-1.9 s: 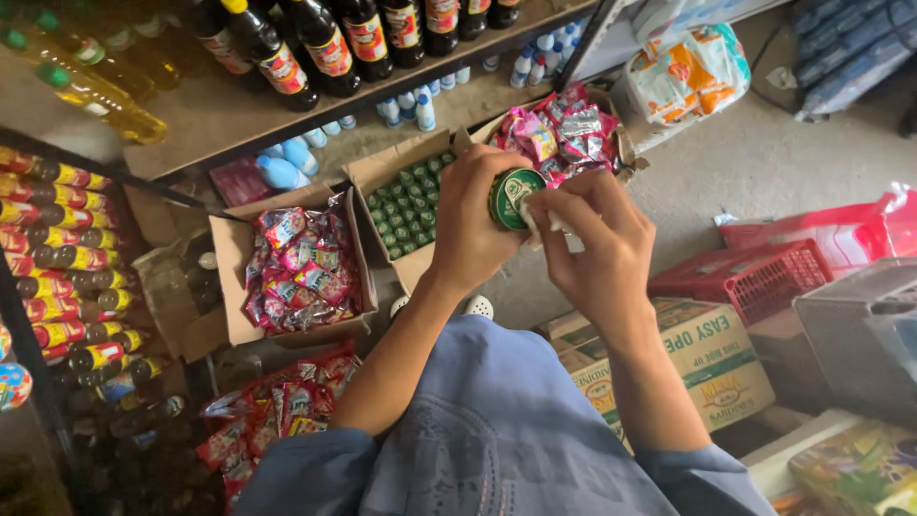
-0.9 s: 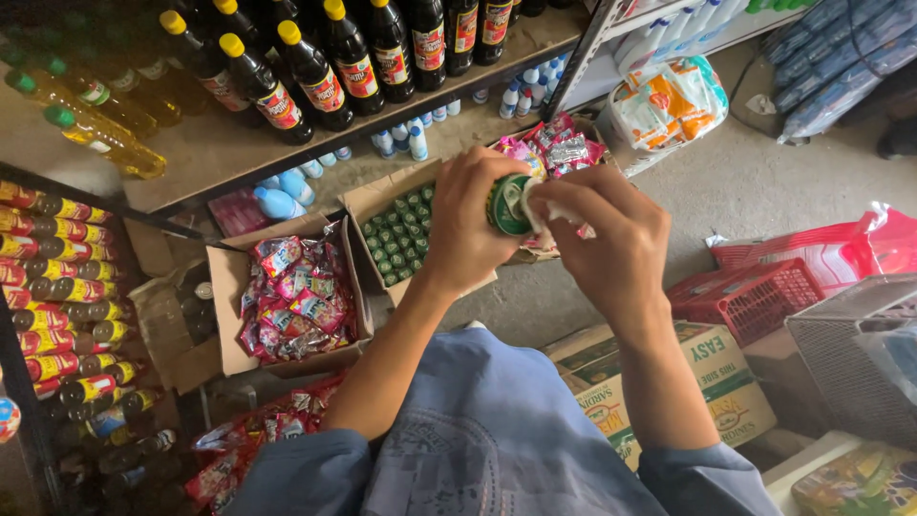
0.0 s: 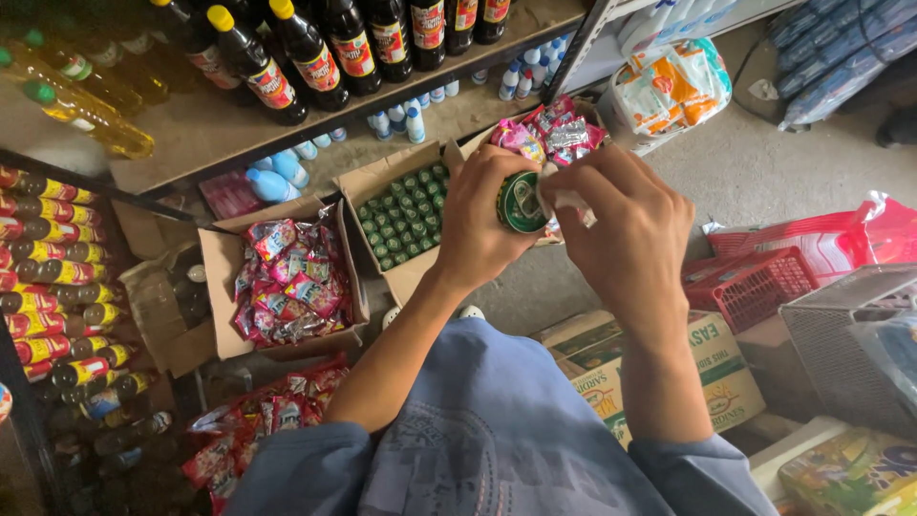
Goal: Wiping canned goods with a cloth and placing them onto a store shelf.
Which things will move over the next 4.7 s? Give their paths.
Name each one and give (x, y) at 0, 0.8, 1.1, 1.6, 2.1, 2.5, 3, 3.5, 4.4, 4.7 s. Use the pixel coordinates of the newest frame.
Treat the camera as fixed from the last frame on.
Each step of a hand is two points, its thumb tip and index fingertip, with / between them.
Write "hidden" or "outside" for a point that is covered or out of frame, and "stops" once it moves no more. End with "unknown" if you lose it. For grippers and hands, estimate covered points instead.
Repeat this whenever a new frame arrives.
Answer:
green sardine can: (521, 202) (505, 207) (493, 208) (494, 199) (519, 213) (496, 201) (471, 198) (481, 208) (494, 193) (501, 180)
off-white wiping cloth: (560, 199) (526, 226) (514, 228) (527, 220) (560, 235) (546, 216) (521, 236) (518, 215) (491, 216) (495, 208)
left hand: (551, 224)/(538, 169) (533, 221)/(534, 174) (517, 222)/(517, 174) (516, 217)/(508, 170) (546, 237)/(536, 185) (537, 226)/(518, 179) (449, 179)/(478, 181) (457, 186)/(485, 187) (468, 159)/(480, 176) (480, 156)/(488, 156)
right hand: (563, 195)/(549, 192) (516, 196)/(515, 200) (521, 201)/(503, 199) (553, 224)/(514, 231) (584, 237)/(544, 228) (554, 244)/(536, 232) (552, 236)/(534, 222) (522, 232)/(501, 223) (502, 231)/(484, 239) (507, 216)/(492, 221)

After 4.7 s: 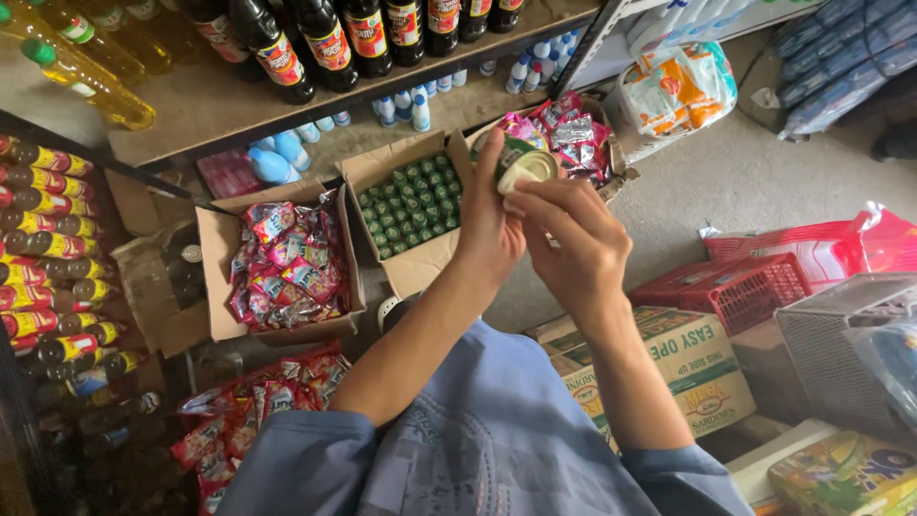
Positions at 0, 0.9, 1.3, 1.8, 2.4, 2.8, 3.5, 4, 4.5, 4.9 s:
green sardine can: (517, 163) (520, 149) (520, 171) (521, 167) (529, 176) (512, 169) (504, 167) (458, 182) (445, 211) (438, 173)
off-white wiping cloth: (516, 185) (530, 176) (555, 178) (532, 197) (523, 200) (534, 188) (509, 182) (487, 188) (446, 224) (450, 226)
left hand: (499, 137)/(505, 140) (505, 119)/(490, 123) (501, 134)/(517, 143) (500, 138)/(513, 148) (504, 143)/(521, 158) (493, 137)/(510, 153) (479, 140)/(505, 159) (440, 145)/(467, 162) (422, 185)/(454, 199) (431, 165)/(414, 155)
right hand: (527, 194)/(513, 198) (547, 183)/(527, 190) (562, 181)/(552, 187) (550, 202)/(537, 203) (548, 203)/(531, 204) (553, 194)/(537, 198) (525, 191)/(510, 193) (507, 196)/(492, 200) (451, 228)/(443, 227) (473, 232)/(459, 231)

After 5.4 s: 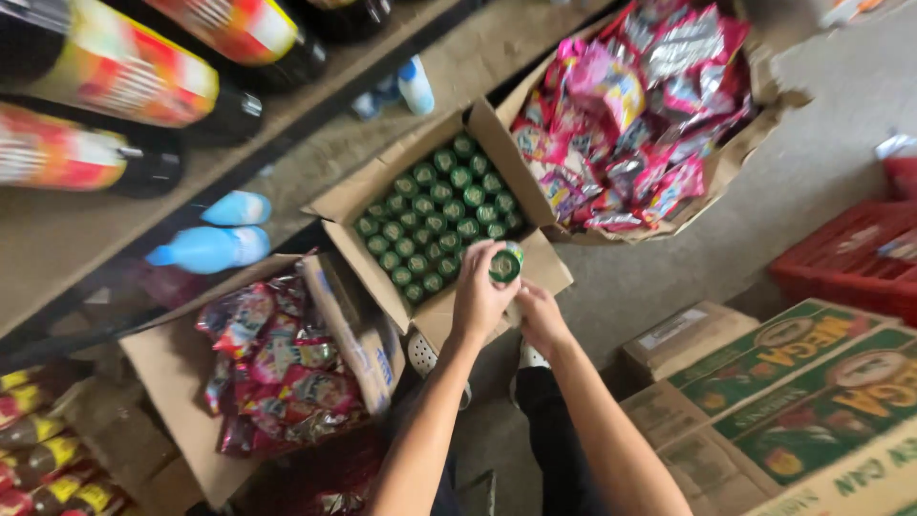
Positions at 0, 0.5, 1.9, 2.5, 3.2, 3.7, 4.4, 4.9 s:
green sardine can: (503, 265) (494, 224) hidden hidden hidden hidden hidden hidden
off-white wiping cloth: (499, 308) (496, 250) (580, 180) hidden hidden hidden hidden hidden
left hand: (518, 281)/(504, 245) (489, 241)/(493, 213) unknown
right hand: (503, 280)/(491, 276) (493, 243)/(500, 227) (549, 215)/(523, 95) unknown

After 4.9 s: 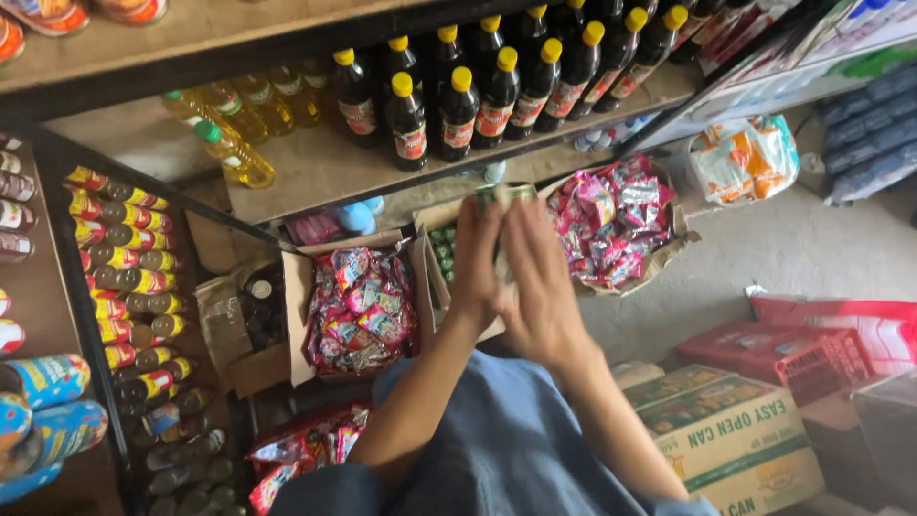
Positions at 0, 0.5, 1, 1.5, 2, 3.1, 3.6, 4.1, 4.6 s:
off-white wiping cloth: (503, 247) (509, 209) (502, 230) (475, 259) (480, 248) (464, 248) (483, 244) (507, 214) (494, 212)
green sardine can: (497, 209) (496, 211) (487, 212) (475, 215) (470, 222) (452, 214) (474, 212) (492, 228) (480, 219)
left hand: (495, 206)/(494, 188) (481, 225)/(501, 204) (501, 201)/(499, 183) (462, 215)/(468, 200) (473, 226)/(477, 200) (452, 208)/(454, 190) (469, 203)/(474, 192) (487, 215)/(495, 189) (472, 210)/(485, 197)
right hand: (489, 303)/(508, 212) (487, 288)/(514, 195) (486, 313)/(509, 216) (473, 344)/(485, 250) (473, 326)/(487, 231) (462, 332)/(469, 240) (474, 319)/(485, 237) (500, 286)/(511, 198) (489, 288)/(495, 199)

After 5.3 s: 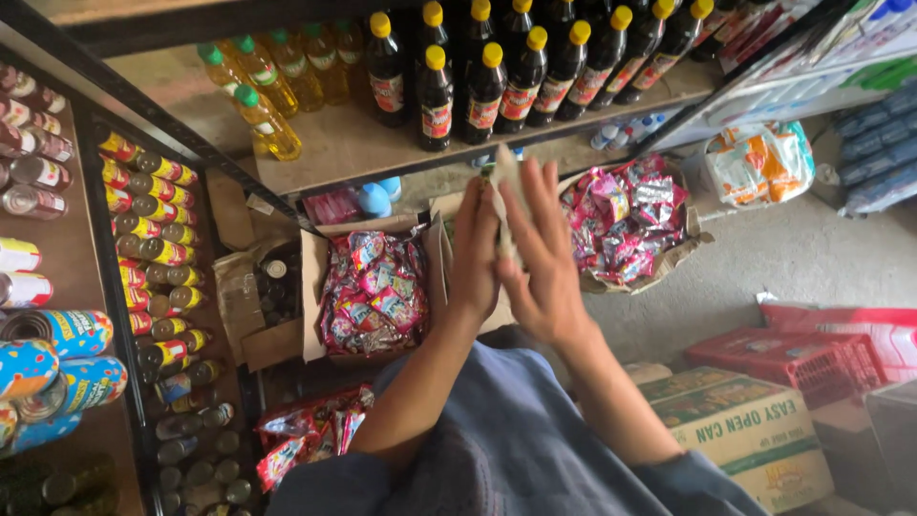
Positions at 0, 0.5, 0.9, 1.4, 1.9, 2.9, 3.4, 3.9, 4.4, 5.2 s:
off-white wiping cloth: (506, 201) (508, 183) (516, 182) (503, 190) (506, 211) (494, 231) (570, 235) (726, 275) (865, 345) (846, 244)
green sardine can: (491, 193) (494, 195) (495, 200) (490, 197) (492, 193) (484, 198) (551, 218) (669, 280) (819, 322) (792, 255)
left hand: (495, 194)/(504, 169) (482, 189)/(508, 166) (484, 179)/(513, 170) (482, 182)/(503, 166) (489, 175)/(497, 162) (477, 182)/(498, 166) (550, 202)/(562, 188) (697, 258)/(696, 235) (853, 319)/(847, 299) (834, 241)/(819, 208)
right hand: (499, 267)/(503, 187) (503, 252)/(509, 172) (506, 247)/(517, 170) (502, 251)/(505, 181) (506, 261)/(509, 198) (499, 278)/(501, 207) (558, 295)/(577, 222) (683, 322)/(741, 268) (805, 368)/(878, 336) (801, 286)/(843, 237)

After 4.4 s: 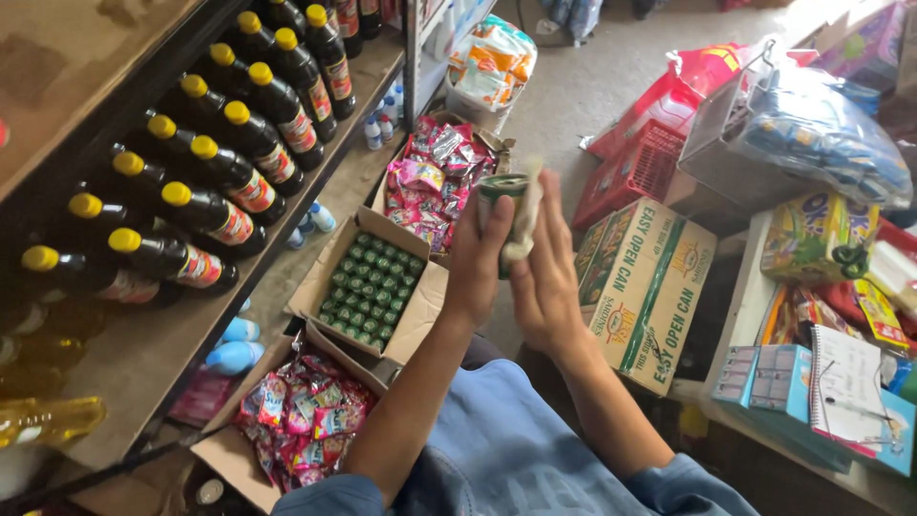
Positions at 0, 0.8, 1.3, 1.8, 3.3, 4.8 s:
off-white wiping cloth: (526, 212) (459, 150) (422, 116) (308, 198) (282, 203) (292, 204)
green sardine can: (503, 212) (436, 190) (330, 209) (286, 227) (284, 217) (263, 234)
left hand: (509, 198)/(508, 176) (436, 165)/(426, 136) (383, 211)/(296, 173) (319, 218)/(251, 182) (293, 201)/(252, 183) (280, 215)/(234, 202)
right hand: (513, 262)/(527, 199) (464, 205)/(456, 145) (448, 116)/(425, 77) (328, 200)/(306, 191) (309, 206)/(276, 209) (324, 207)/(276, 214)

